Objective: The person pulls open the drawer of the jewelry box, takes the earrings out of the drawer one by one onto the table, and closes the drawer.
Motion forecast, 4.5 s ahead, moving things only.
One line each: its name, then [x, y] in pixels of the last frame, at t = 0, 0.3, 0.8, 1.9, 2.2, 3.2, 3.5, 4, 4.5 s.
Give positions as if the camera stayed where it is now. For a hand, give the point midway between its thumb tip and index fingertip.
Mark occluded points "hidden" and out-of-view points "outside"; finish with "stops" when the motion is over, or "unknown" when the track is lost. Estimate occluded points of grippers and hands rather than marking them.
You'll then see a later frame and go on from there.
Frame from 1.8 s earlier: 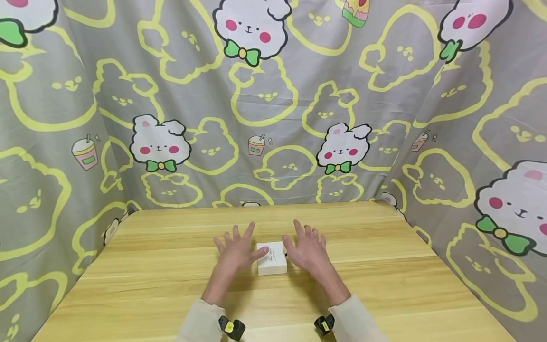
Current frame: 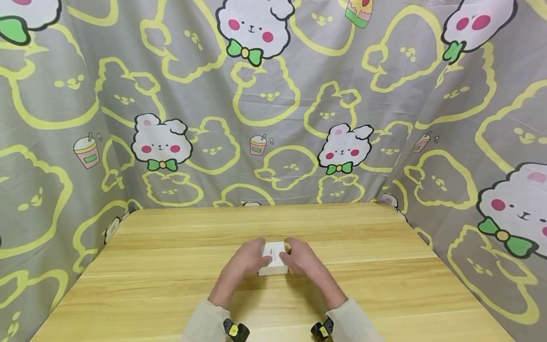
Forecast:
left hand: [267, 252] [268, 252] [268, 252] [279, 255] stops

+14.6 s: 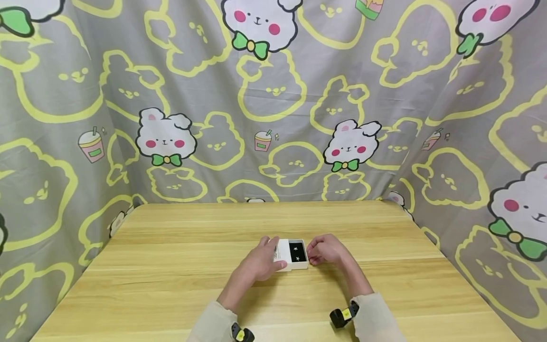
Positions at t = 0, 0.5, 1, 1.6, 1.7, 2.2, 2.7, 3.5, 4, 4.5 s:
right hand: [310, 256] [310, 256] [310, 256] [311, 255] [311, 256] [311, 255] [312, 247] [311, 240] [306, 240] [300, 243]

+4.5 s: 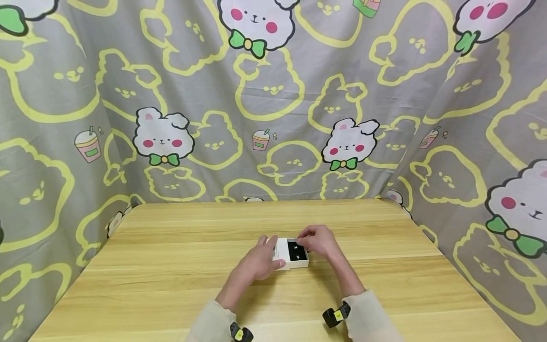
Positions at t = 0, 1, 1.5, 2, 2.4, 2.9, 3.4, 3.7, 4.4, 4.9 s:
right hand: [298, 242] [294, 249] [295, 250] [296, 251] stops

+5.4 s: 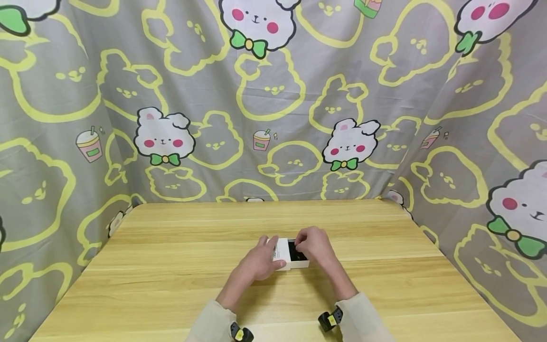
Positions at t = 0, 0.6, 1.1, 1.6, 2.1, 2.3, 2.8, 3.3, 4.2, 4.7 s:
small star-shaped stud earring: [297, 245] [298, 242] [301, 240] [305, 238] [309, 238] [311, 238] [314, 239] [319, 239] [327, 240] [329, 241]
right hand: [298, 250] [300, 245] [304, 242] [309, 239] [313, 239] [314, 240] [317, 240] [323, 241] [332, 243] [333, 243]

